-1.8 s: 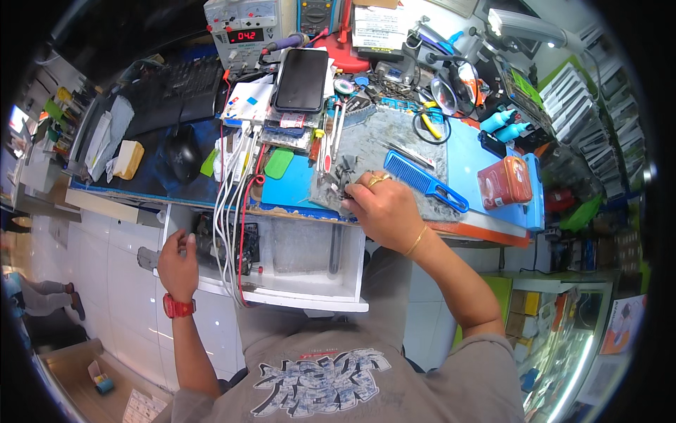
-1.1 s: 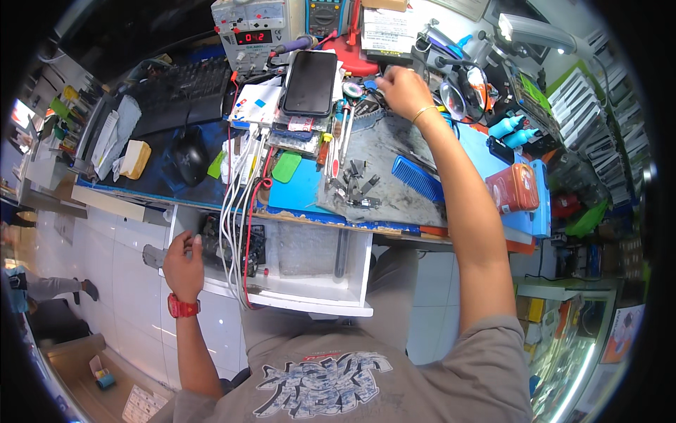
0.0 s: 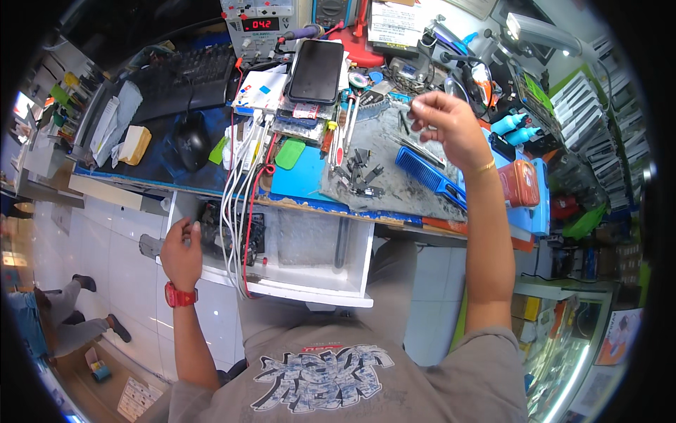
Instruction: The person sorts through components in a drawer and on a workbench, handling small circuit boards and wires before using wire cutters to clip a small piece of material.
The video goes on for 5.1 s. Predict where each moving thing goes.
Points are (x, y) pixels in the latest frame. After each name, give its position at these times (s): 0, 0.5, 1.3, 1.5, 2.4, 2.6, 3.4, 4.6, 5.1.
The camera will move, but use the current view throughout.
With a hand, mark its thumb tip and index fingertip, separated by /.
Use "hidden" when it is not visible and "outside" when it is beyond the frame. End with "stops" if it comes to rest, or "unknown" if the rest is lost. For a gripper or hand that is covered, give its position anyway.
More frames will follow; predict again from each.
thin black flex strip: (402, 122) (370, 156) (369, 156) (369, 156) hidden hidden hidden hidden hidden
left hand: (195, 226)/(189, 221) (195, 225)/(188, 219) (195, 225)/(188, 219) (195, 225)/(188, 219) (198, 236)/(192, 223) (202, 243)/(196, 230) (208, 239)/(203, 232) stops
right hand: (414, 104)/(410, 106) (374, 159)/(373, 163) (383, 157)/(379, 157) (384, 166)/(388, 153) (381, 177)/(388, 174) (395, 171)/(399, 171) (382, 168)/(386, 167) (384, 160)/(388, 157) (392, 142)/(396, 143)

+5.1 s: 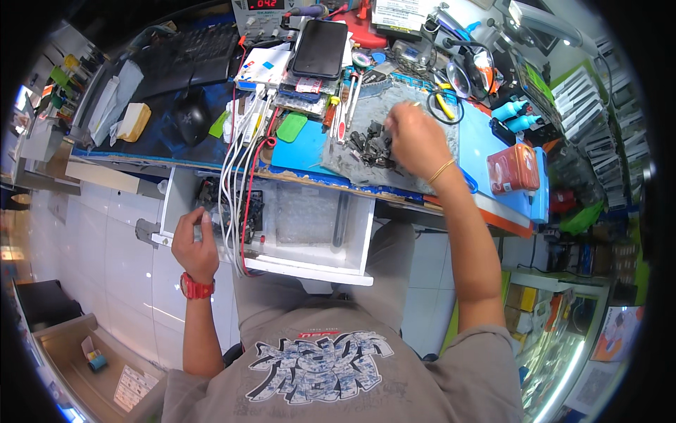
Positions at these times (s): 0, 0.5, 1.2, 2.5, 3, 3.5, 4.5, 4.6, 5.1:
black phone speaker module: hidden hidden (403, 130) (379, 204) (369, 217) (314, 228) stops
right hand: (394, 121)/(397, 122) (384, 132)/(388, 126) (411, 125)/(412, 129) (382, 203)/(362, 202) (371, 213)/(353, 213) (322, 221)/(321, 223) (399, 97)/(397, 92) (392, 79)/(381, 73) (386, 76)/(376, 67)

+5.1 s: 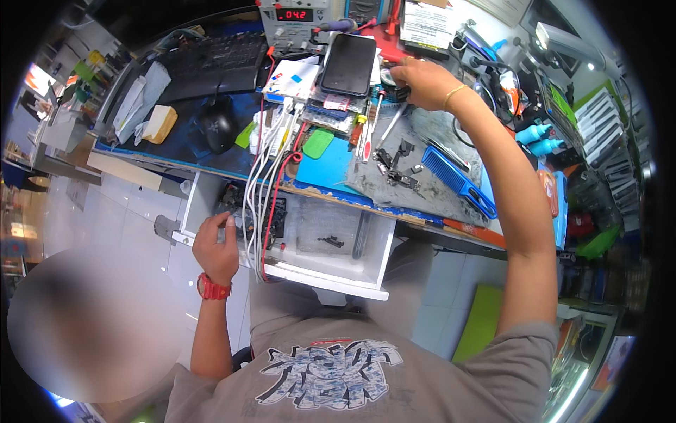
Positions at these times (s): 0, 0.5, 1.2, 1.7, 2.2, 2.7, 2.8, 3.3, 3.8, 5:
black and silver rectangular piece: hidden (417, 113) (513, 129) (583, 155) (553, 162) (536, 163) hidden hidden hidden hidden
left hand: (229, 221)/(227, 216) (230, 219)/(227, 215) (224, 218)/(223, 212) (219, 217)/(217, 212) stops
right hand: (413, 94)/(403, 84) (418, 86)/(413, 84) (424, 110)/(425, 110) (577, 173)/(583, 168) (558, 171)/(556, 170) (543, 164)/(543, 164) (542, 157)/(544, 156) (559, 167)/(556, 155) (548, 169)/(553, 168) (535, 137)/(543, 141)

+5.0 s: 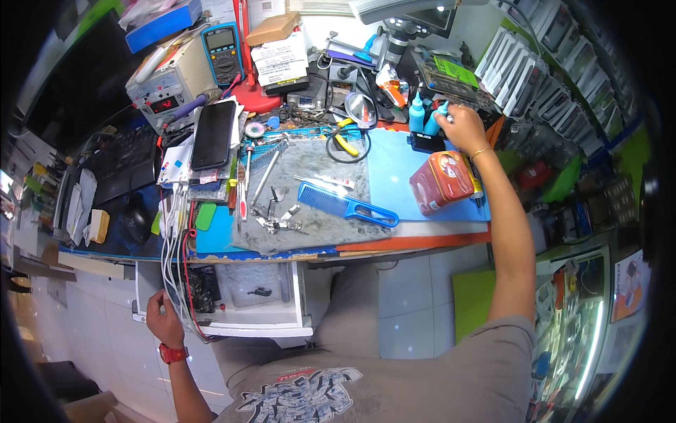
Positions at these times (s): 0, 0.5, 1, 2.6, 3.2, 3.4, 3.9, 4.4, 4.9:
white cigarette: hidden hidden hidden (304, 108) (337, 91) (335, 119) (327, 230) (334, 232) (244, 279)
left hand: (163, 297)/(162, 292) (163, 296)/(163, 292) (165, 295)/(165, 291) (169, 294)/(168, 291) (173, 294)/(171, 292) (173, 293)/(171, 290) (170, 292)/(170, 289) (170, 290)/(169, 285) (208, 304)/(207, 286)
right hand: (434, 118)/(447, 117) (442, 113)/(457, 117) (390, 116)/(400, 103) (306, 115)/(313, 107) (324, 90)/(329, 90) (318, 130)/(314, 130) (314, 207)/(304, 210) (324, 211)/(313, 211) (227, 283)/(224, 278)

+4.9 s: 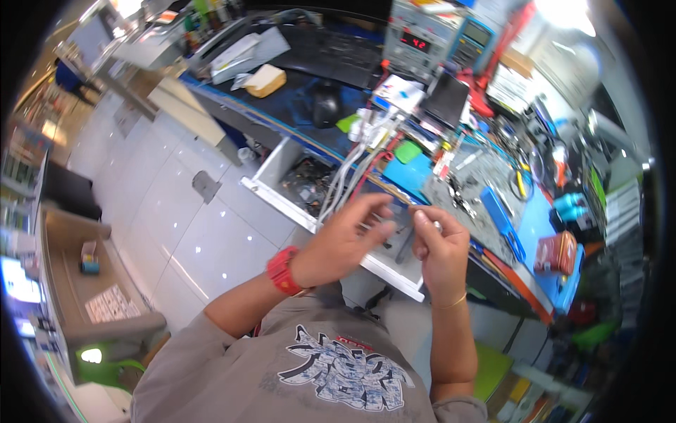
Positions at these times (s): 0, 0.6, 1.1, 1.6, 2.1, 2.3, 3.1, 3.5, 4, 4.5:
crumpled white tissue: (240, 81) (241, 81) (240, 73) (240, 39) (249, 42) (246, 43) (435, 257) (408, 269) hidden hidden
white cigarette: (434, 224) (427, 236) (438, 274) (433, 282) (433, 290) (433, 289) hidden hidden hidden hidden
left hand: (383, 223)/(390, 207) (238, 89)/(235, 94) (239, 77)/(235, 82) (240, 44)/(233, 49) (248, 48)/(245, 42) (239, 47)/(237, 43) (416, 264)/(422, 257) (408, 256)/(410, 256) (229, 40)/(229, 37) (264, 156)/(254, 135)
right hand: (418, 217)/(411, 212) (408, 229)/(405, 223) (427, 264)/(423, 262) (419, 272)/(417, 270) (420, 280)/(417, 277) (420, 280)/(418, 277) (436, 258)/(431, 233) (410, 279)/(415, 268) (437, 290)/(442, 279) (494, 213)/(497, 209)

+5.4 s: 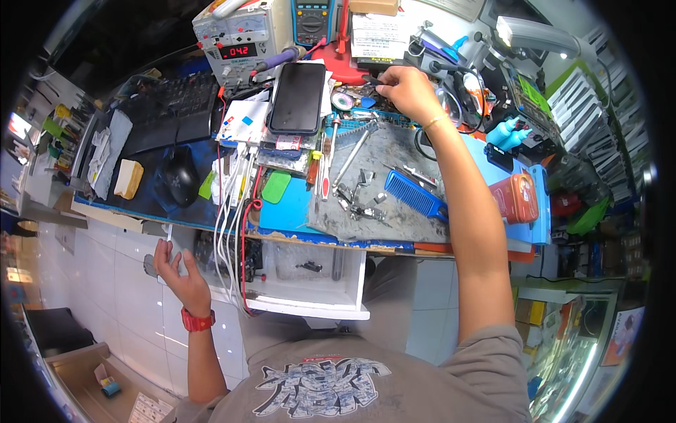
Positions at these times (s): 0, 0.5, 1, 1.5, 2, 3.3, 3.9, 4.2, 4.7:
flat glossy black phone part: (374, 80) (379, 149) (276, 279) (274, 277) (272, 275) (272, 275) (272, 275) (272, 273) hidden
right hand: (380, 90)/(381, 83) (398, 146)/(396, 140) (294, 279)/(291, 275) (327, 266)/(329, 261) (315, 280)/(312, 270) (365, 94)/(369, 85) (369, 171)/(376, 170) (281, 275)/(283, 270) (257, 262)/(257, 251)

